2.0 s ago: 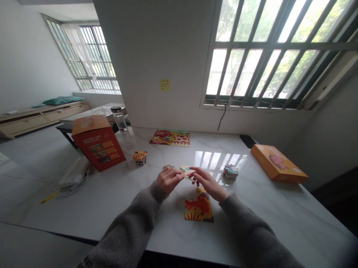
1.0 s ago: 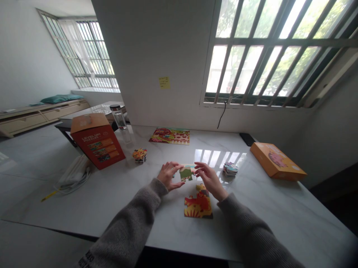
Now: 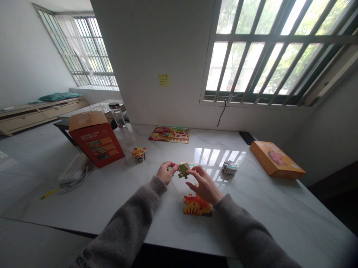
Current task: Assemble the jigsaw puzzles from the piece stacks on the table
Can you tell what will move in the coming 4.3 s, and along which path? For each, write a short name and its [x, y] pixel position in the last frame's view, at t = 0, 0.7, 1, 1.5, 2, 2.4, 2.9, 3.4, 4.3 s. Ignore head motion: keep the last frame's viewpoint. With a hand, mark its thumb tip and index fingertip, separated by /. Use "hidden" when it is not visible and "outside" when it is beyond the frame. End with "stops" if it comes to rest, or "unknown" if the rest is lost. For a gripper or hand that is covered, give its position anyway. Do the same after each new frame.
cream puzzle piece with green tree: [184, 170] [185, 171] [187, 170] [192, 167] [173, 166] [161, 165] [163, 164] [169, 167] [174, 167]
cream puzzle piece with teal cloud: [191, 166] [191, 166] [191, 166] [191, 166] [188, 166] [185, 167] stops
stack of colorful puzzle pieces: hidden hidden [166, 167] [169, 171] [163, 188] stops
teal puzzle piece with orange plant: hidden hidden hidden [169, 169] [164, 187] stops
left hand: [179, 165]/[178, 169] [178, 165]/[177, 170] [180, 166]/[180, 170] [168, 177]/[174, 165] [163, 199]/[170, 180] [158, 179]/[161, 172] [161, 168]/[164, 164] [169, 169]/[170, 163] [175, 170]/[178, 167]
right hand: [188, 182]/[186, 172] [186, 182]/[186, 168] [189, 178]/[187, 165] [194, 176]/[192, 164] [178, 172]/[174, 165] [168, 170]/[165, 165] [189, 171]/[186, 168] stops

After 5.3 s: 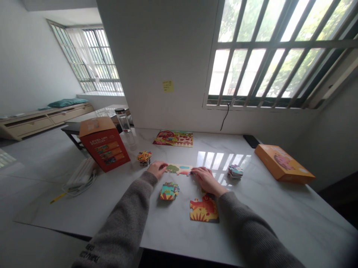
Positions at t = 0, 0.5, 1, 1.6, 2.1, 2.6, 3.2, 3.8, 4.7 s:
teal puzzle piece with orange plant: [169, 191] [169, 191] [169, 190] [170, 190] [169, 188] [152, 191] [150, 204] [154, 206] [152, 204]
green and teal puzzle piece: hidden hidden hidden hidden hidden [169, 188] [170, 185] [170, 186] [166, 208]
left hand: [165, 167]/[168, 165] [167, 171]/[168, 171] [166, 170]/[168, 170] [167, 170]/[169, 171] [164, 179]/[164, 183] [149, 184]/[147, 189] [147, 191]/[144, 194] [167, 184]/[161, 187] [148, 210]/[154, 202]
right hand: [197, 174]/[191, 173] [177, 192]/[175, 189] [171, 198]/[170, 190] [173, 198]/[171, 189] [174, 196]/[172, 188] [172, 196]/[172, 188] [175, 193]/[176, 186] [180, 191]/[173, 187] [170, 219]/[163, 204]

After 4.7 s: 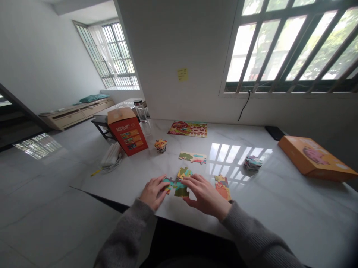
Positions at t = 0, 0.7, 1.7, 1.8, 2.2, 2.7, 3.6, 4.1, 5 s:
teal puzzle piece with orange plant: [168, 185] [167, 193] stops
green and teal puzzle piece: [181, 188] [175, 195] [176, 194] [176, 195] [177, 194] [177, 193] [180, 197] stops
left hand: [165, 190]/[170, 184] [167, 199]/[172, 191] [168, 198]/[174, 192] [168, 199]/[174, 190] [168, 199]/[175, 191] [166, 200]/[175, 193] [166, 197]/[172, 187] [164, 191]/[168, 186] [181, 173]/[181, 170]
right hand: [185, 198]/[179, 184] [183, 203]/[177, 196] [184, 201]/[177, 195] [184, 202]/[177, 198] [184, 202]/[178, 197] [185, 203]/[176, 195] [189, 178]/[188, 172] [188, 179]/[190, 174] [188, 180]/[186, 173]

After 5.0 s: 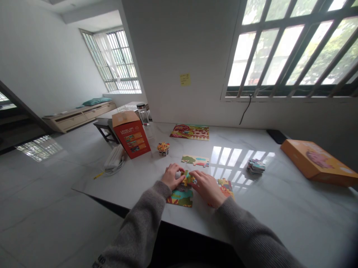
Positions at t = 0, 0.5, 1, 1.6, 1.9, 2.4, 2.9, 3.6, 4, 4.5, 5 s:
teal puzzle piece with orange plant: [173, 197] [173, 197] [173, 197] [173, 197] [173, 197] [173, 197] [173, 197] [173, 197] [173, 197] [173, 197] [161, 194]
green and teal puzzle piece: [186, 198] [186, 198] [186, 198] [186, 198] [186, 198] [186, 198] [186, 198] [186, 198] [186, 198] [186, 198] [174, 195]
green and yellow puzzle piece: [187, 179] [185, 177] [189, 179] [193, 192] [198, 197] [198, 203] [196, 203] [196, 203] [196, 203] [196, 203] [182, 198]
yellow puzzle piece: hidden hidden hidden [187, 178] [187, 178] [187, 178] [187, 178] [187, 178] [187, 178] [186, 177] [191, 201]
red dinosaur puzzle section: [225, 191] [225, 191] [225, 191] [225, 191] [225, 191] [225, 191] [225, 191] [222, 198] [227, 199] stops
left hand: [184, 176]/[184, 173] [183, 172]/[181, 166] [188, 181]/[188, 171] [193, 190]/[188, 187] [188, 197]/[190, 194] [189, 209]/[194, 199] [188, 209]/[192, 199] [184, 208]/[187, 197] [185, 208]/[187, 198] [185, 208]/[187, 198] [171, 204]/[175, 195]
right hand: [192, 183]/[189, 176] [192, 181]/[185, 173] [195, 172]/[191, 169] [198, 199]/[192, 186] [204, 203]/[195, 191] [203, 210]/[193, 203] [209, 200]/[202, 194] [215, 204]/[208, 200] [193, 183]/[188, 177] [192, 181]/[189, 176] [201, 206]/[194, 204]

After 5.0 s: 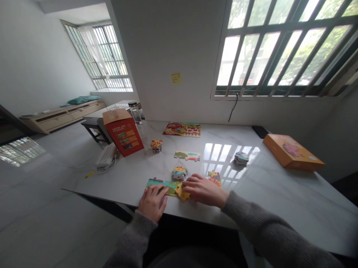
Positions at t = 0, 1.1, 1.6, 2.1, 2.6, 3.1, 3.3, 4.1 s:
yellow puzzle piece: [183, 192] [183, 189] [184, 189] [193, 187] stops
red dinosaur puzzle section: [213, 182] [213, 182] [213, 182] [209, 187] stops
left hand: [164, 196]/[168, 188] [176, 203]/[179, 188] [176, 202]/[180, 189] [178, 202]/[181, 188] [181, 199]/[183, 187] [182, 200]/[183, 186] [182, 200]/[183, 186] [184, 202]/[185, 187]
right hand: [192, 195]/[185, 195] [191, 197]/[181, 192] [189, 197]/[180, 194] [212, 196]/[205, 193] [213, 196]/[206, 195] [203, 191]/[200, 189] [199, 188]/[199, 188] [205, 189]/[202, 190]

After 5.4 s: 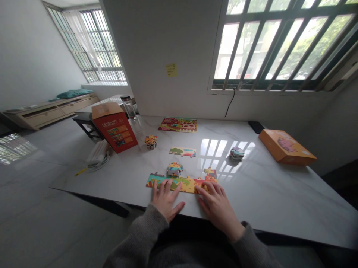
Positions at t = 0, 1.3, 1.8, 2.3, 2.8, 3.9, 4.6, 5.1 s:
stack of colorful puzzle pieces: [175, 170] [183, 167] stops
blue and yellow puzzle piece: [175, 167] [182, 163] [162, 160] [168, 165] hidden hidden hidden hidden
orange patterned puzzle piece: hidden hidden [183, 164] [183, 164] [183, 165] [168, 162] stops
left hand: [182, 202]/[182, 184] [179, 170]/[182, 158] [161, 167]/[163, 159] [167, 168]/[170, 164] [180, 171]/[181, 165] [164, 164]/[164, 161] [164, 163]/[164, 161] [170, 162]/[170, 156]
right hand: [201, 197]/[196, 188] [203, 197]/[197, 184] [203, 198]/[198, 185] [203, 197]/[198, 187] [203, 197]/[197, 188] [185, 169]/[184, 167] [188, 169]/[185, 157] [188, 158]/[190, 159]

